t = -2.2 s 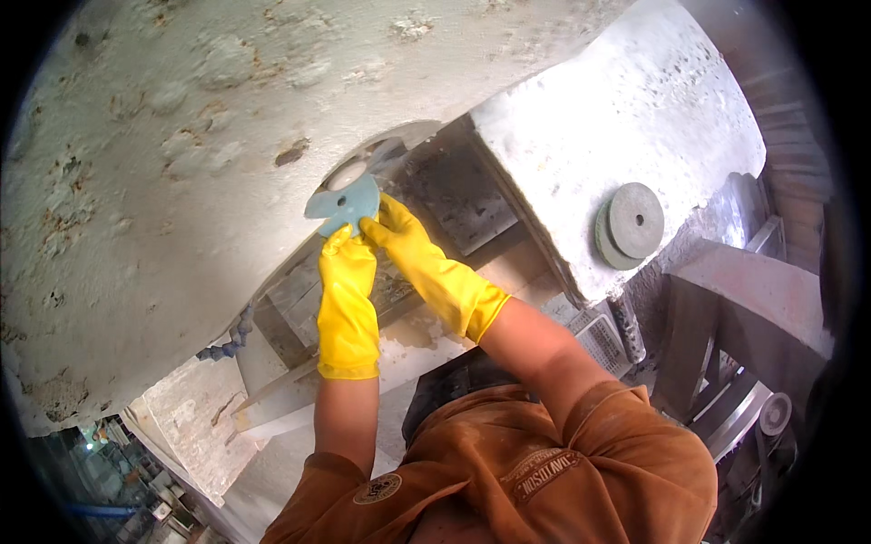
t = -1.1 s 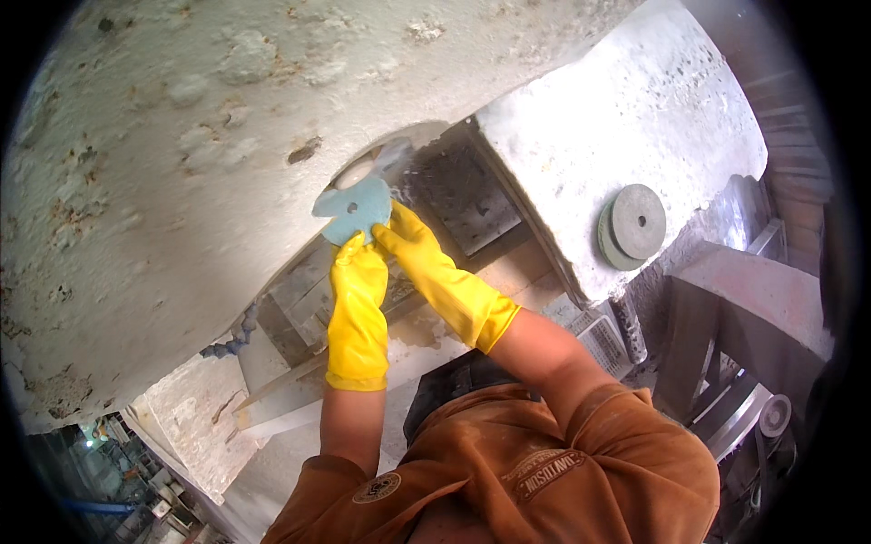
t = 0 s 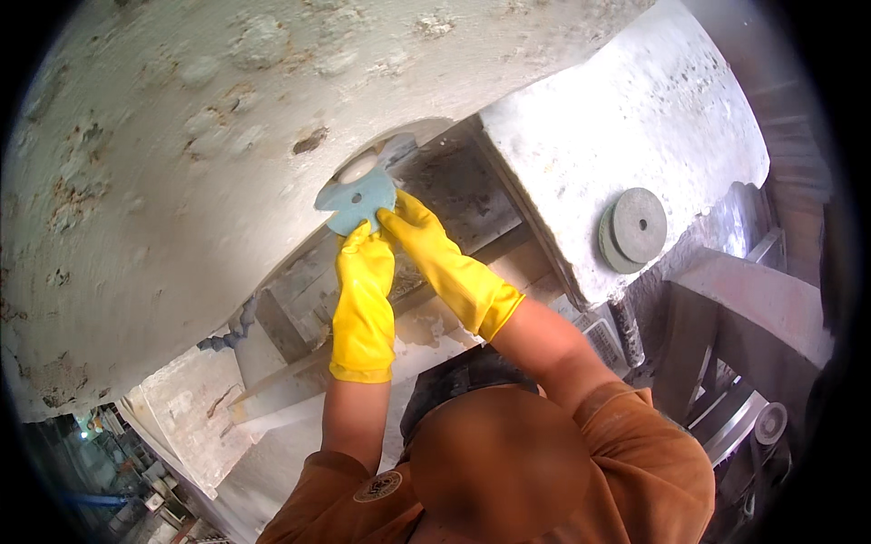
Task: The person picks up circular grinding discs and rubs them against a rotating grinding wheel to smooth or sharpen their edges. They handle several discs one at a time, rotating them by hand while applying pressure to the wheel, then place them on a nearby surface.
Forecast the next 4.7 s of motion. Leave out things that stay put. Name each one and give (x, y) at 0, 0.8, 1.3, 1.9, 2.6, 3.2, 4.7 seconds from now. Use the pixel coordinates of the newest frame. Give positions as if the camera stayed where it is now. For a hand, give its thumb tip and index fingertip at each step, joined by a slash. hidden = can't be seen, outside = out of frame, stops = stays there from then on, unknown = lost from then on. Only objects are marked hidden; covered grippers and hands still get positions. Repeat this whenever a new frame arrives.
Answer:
light blue grinding disc: (357, 199) (391, 239) (376, 209) (388, 182) (383, 185) (391, 179) (391, 192)
left hand: (365, 225)/(355, 206) (373, 252)/(377, 238) (368, 228)/(371, 220) (366, 194)/(372, 188) (374, 207)/(374, 194) (382, 198)/(385, 188) (386, 216)/(387, 202)
right hand: (381, 212)/(381, 191) (417, 222)/(407, 217) (395, 234)/(391, 216) (390, 193)/(389, 180) (400, 198)/(399, 183) (408, 191)/(402, 176) (412, 211)/(408, 196)

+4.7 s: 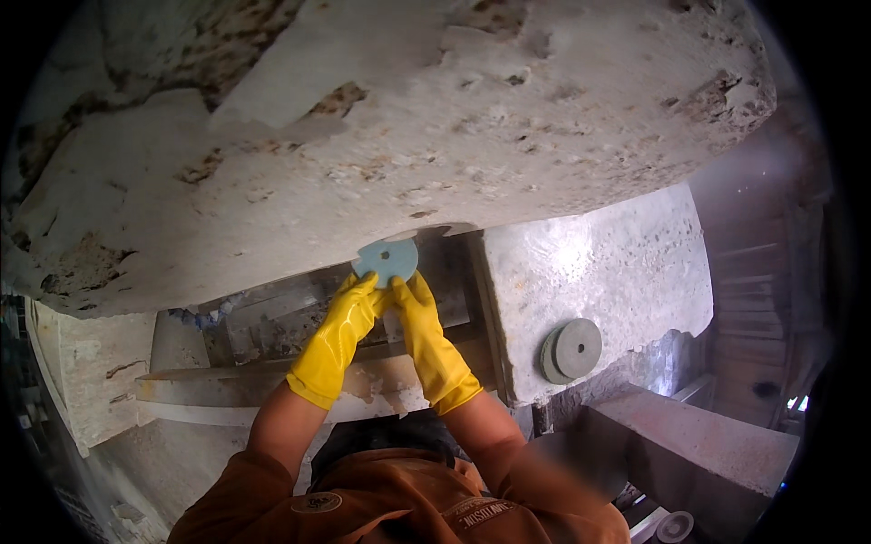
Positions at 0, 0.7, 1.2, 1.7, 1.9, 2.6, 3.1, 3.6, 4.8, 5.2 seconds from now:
light blue grinding disc: (385, 256) (380, 253) (376, 251) (375, 251) (373, 254) (370, 263) (379, 285) (372, 254) (378, 247) (364, 252)
left hand: (373, 274)/(376, 263) (352, 250)/(355, 242) (347, 257)/(348, 246) (350, 259)/(353, 248) (344, 244)/(346, 235) (356, 290)/(363, 277) (353, 287)/(363, 286) (351, 265)/(357, 259) (358, 269)/(361, 258) (346, 270)/(352, 257)
right hand: (398, 279)/(398, 265) (376, 247)/(373, 239) (367, 257)/(367, 241) (368, 262)/(369, 249) (361, 246)/(361, 236) (391, 284)/(383, 282) (410, 279)/(401, 283) (383, 291)/(385, 271) (377, 255)/(373, 245) (368, 271)/(369, 254)

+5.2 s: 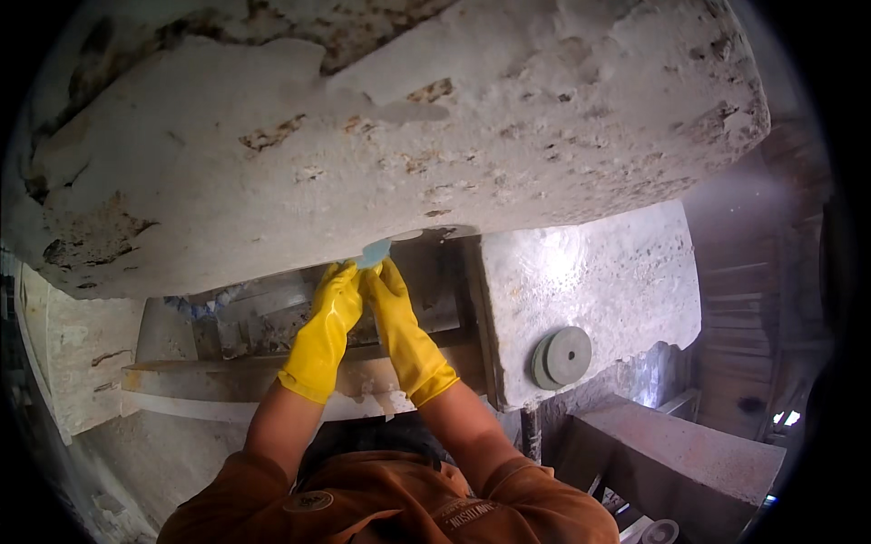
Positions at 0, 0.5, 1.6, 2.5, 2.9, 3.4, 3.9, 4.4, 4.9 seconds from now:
light blue grinding disc: (370, 252) hidden (365, 278) (391, 246) (393, 250) (388, 250) (406, 239) (406, 249) (403, 248)
left hand: (350, 268)/(357, 256) (369, 248)/(373, 239) (349, 290)/(356, 280) (374, 256)/(380, 243) (374, 257)/(379, 249) (384, 266)/(386, 254) (394, 244)/(397, 239) (403, 269)/(405, 258) (387, 239)/(396, 235)
right hand: (374, 270)/(376, 253) (374, 240)/(372, 233) (396, 290)/(389, 289) (391, 253)/(389, 244) (396, 259)/(401, 245) (400, 271)/(400, 254) (410, 245)/(412, 233) (416, 272)/(421, 256) (407, 242)/(411, 230)

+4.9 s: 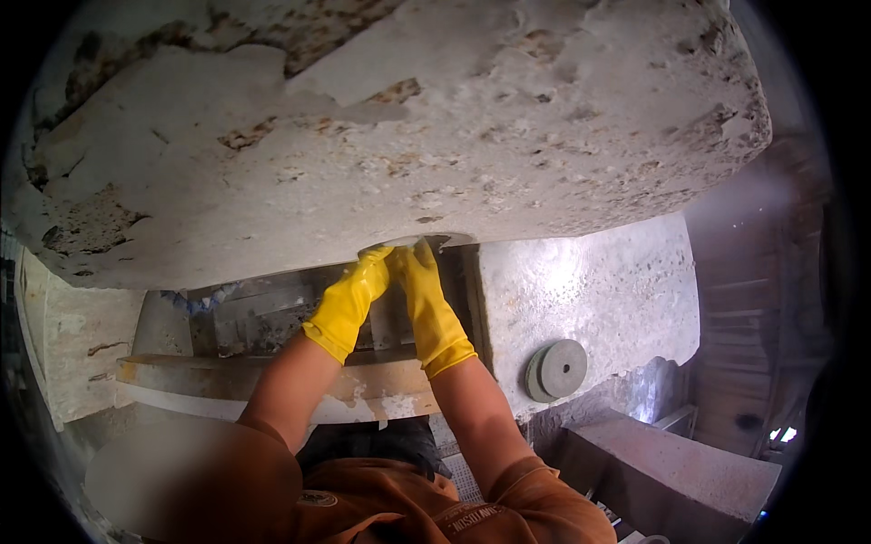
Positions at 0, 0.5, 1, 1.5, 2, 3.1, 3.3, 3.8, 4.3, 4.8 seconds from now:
light blue grinding disc: (403, 254) (401, 253) (390, 253) (383, 266) (376, 281) (377, 256) (392, 250) (379, 256) (380, 323) (463, 372)
left hand: (388, 244)/(397, 241) (388, 258)/(392, 253) (368, 261)/(374, 250) (350, 253)/(354, 243) (363, 307)/(369, 294) (350, 257)/(365, 252) (360, 272)/(367, 257) (351, 257)/(361, 247) (354, 339)/(367, 322) (431, 384)/(438, 360)
right hand: (407, 248)/(412, 236) (402, 264)/(408, 250) (383, 267)/(384, 250) (365, 256)/(366, 244) (402, 295)/(394, 296) (380, 272)/(380, 255) (380, 258)/(383, 243) (376, 266)/(378, 251) (414, 340)/(409, 322) (495, 382)/(477, 384)

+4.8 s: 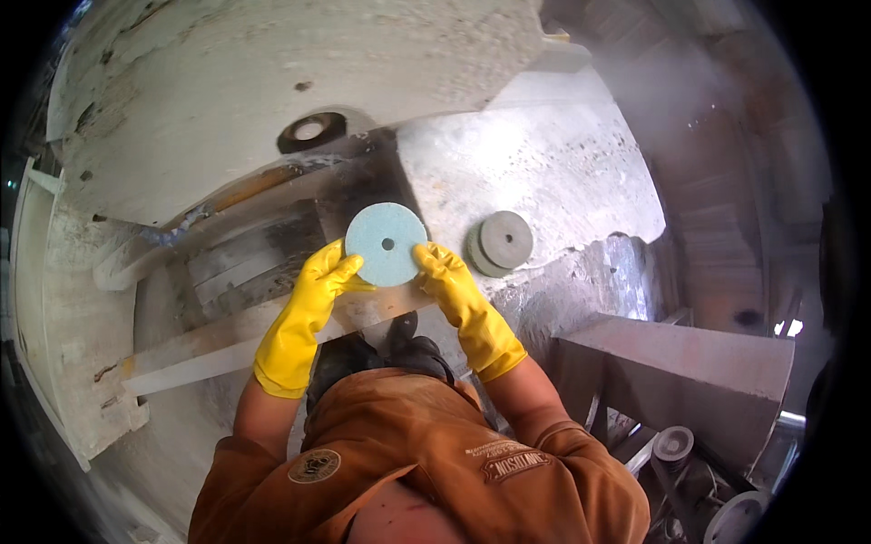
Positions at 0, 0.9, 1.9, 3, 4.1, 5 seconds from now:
light blue grinding disc: (388, 243) (361, 224) (289, 169) (285, 175) (292, 167) (353, 202)
left hand: (358, 257)/(364, 241) (342, 239)/(358, 236) (285, 177)/(296, 179) (273, 175)/(290, 178) (280, 176)/(298, 180) (336, 225)/(342, 211)
right hand: (420, 247)/(407, 256) (384, 247)/(375, 229) (296, 174)/(296, 166) (285, 173)/(288, 170) (291, 175)/(293, 169) (367, 222)/(358, 221)

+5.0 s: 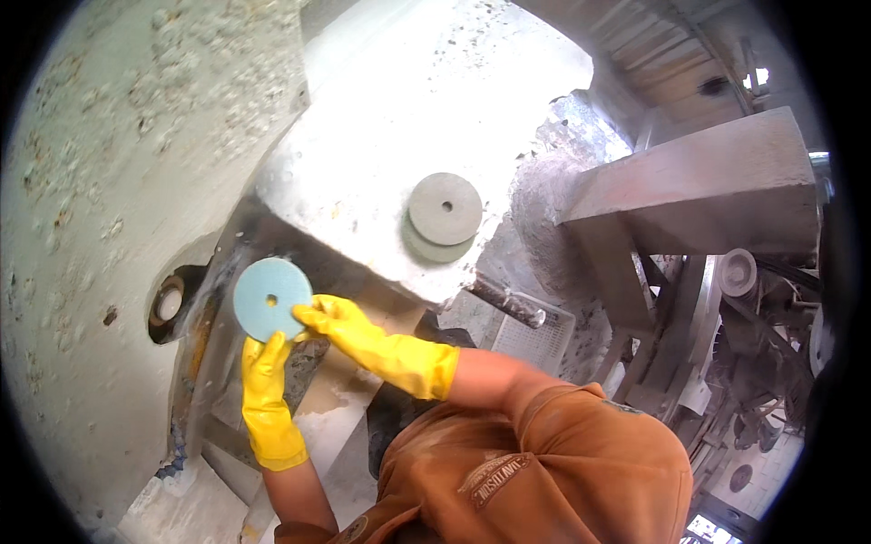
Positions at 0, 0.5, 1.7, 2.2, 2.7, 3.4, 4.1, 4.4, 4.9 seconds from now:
light blue grinding disc: (272, 299) (512, 169) (499, 163) stops
grey grinding disc: (445, 208) (445, 208) (277, 315) (215, 293) (222, 302) (219, 297) (228, 296) (229, 285) (228, 277)
left hand: (277, 334)/(274, 307) (444, 248)/(402, 188) (265, 338)/(265, 322) (218, 310)/(222, 306) (229, 323)/(226, 311) (224, 298)/(229, 293) (238, 316)/(230, 300) (235, 301)/(230, 289) (226, 284)/(232, 274)
right hand: (298, 310)/(293, 310) (526, 190)/(516, 195) (297, 314)/(285, 317) (219, 300)/(215, 293) (235, 310)/(228, 298) (222, 283)/(218, 274) (243, 302)/(238, 289) (241, 288)/(235, 277) (227, 268)/(226, 263)

